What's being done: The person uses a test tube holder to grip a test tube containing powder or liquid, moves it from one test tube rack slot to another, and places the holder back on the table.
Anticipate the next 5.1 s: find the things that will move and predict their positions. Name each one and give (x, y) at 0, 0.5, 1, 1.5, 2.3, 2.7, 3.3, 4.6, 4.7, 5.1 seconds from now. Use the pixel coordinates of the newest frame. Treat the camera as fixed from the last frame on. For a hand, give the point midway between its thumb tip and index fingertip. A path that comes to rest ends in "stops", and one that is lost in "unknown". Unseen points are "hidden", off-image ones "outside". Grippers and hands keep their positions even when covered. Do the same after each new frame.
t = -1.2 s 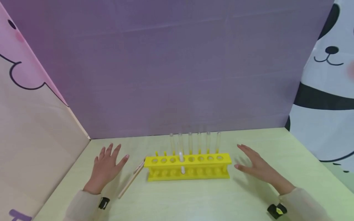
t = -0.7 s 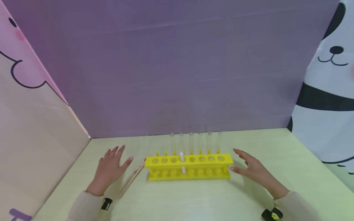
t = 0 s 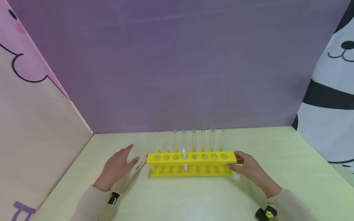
wooden test tube holder: (134, 174) (134, 174) (136, 172) (135, 171) (131, 166) (131, 158) (130, 150) (156, 142) (157, 142) (160, 143)
left hand: (136, 152) (141, 160) (142, 167) (142, 170) (138, 164) (135, 158) (134, 148) (160, 141) (161, 141) (164, 142)

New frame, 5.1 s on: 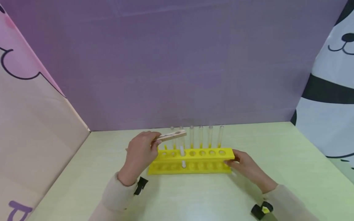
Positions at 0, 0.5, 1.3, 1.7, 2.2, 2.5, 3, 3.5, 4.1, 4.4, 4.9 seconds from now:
wooden test tube holder: (157, 141) (158, 141) (159, 142) (160, 144) (160, 147) (161, 149) stops
left hand: (161, 139) (162, 141) (163, 143) (164, 146) (164, 149) (165, 150) stops

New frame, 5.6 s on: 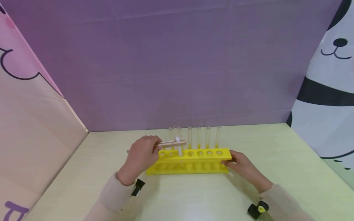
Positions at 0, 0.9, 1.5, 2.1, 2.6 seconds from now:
wooden test tube holder: (157, 146) (154, 141) (154, 138) (160, 137) (163, 139)
test tube with white contents: (179, 143) (177, 137) (177, 135) (183, 134) (185, 136)
left hand: (162, 147) (161, 140) (161, 139) (166, 138) (169, 139)

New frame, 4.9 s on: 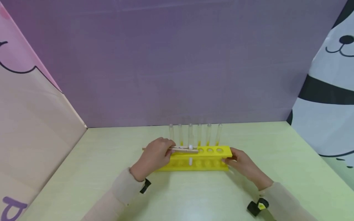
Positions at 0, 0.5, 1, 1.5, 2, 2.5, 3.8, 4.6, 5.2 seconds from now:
wooden test tube holder: (170, 149) (171, 150) (170, 149) (171, 148) (171, 146) (171, 143) (170, 137) (161, 139) (149, 141)
left hand: (176, 151) (176, 150) (175, 151) (175, 149) (175, 147) (176, 144) (174, 137) (166, 139) (154, 141)

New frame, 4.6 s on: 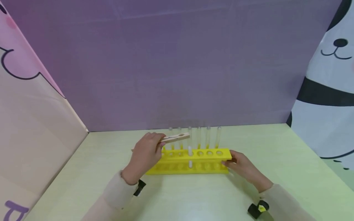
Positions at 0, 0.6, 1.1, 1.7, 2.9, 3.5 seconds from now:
wooden test tube holder: (161, 142) (149, 144) (133, 151) (125, 156) (125, 168) (127, 170)
left hand: (166, 141) (154, 143) (139, 149) (132, 154) (135, 164) (136, 168)

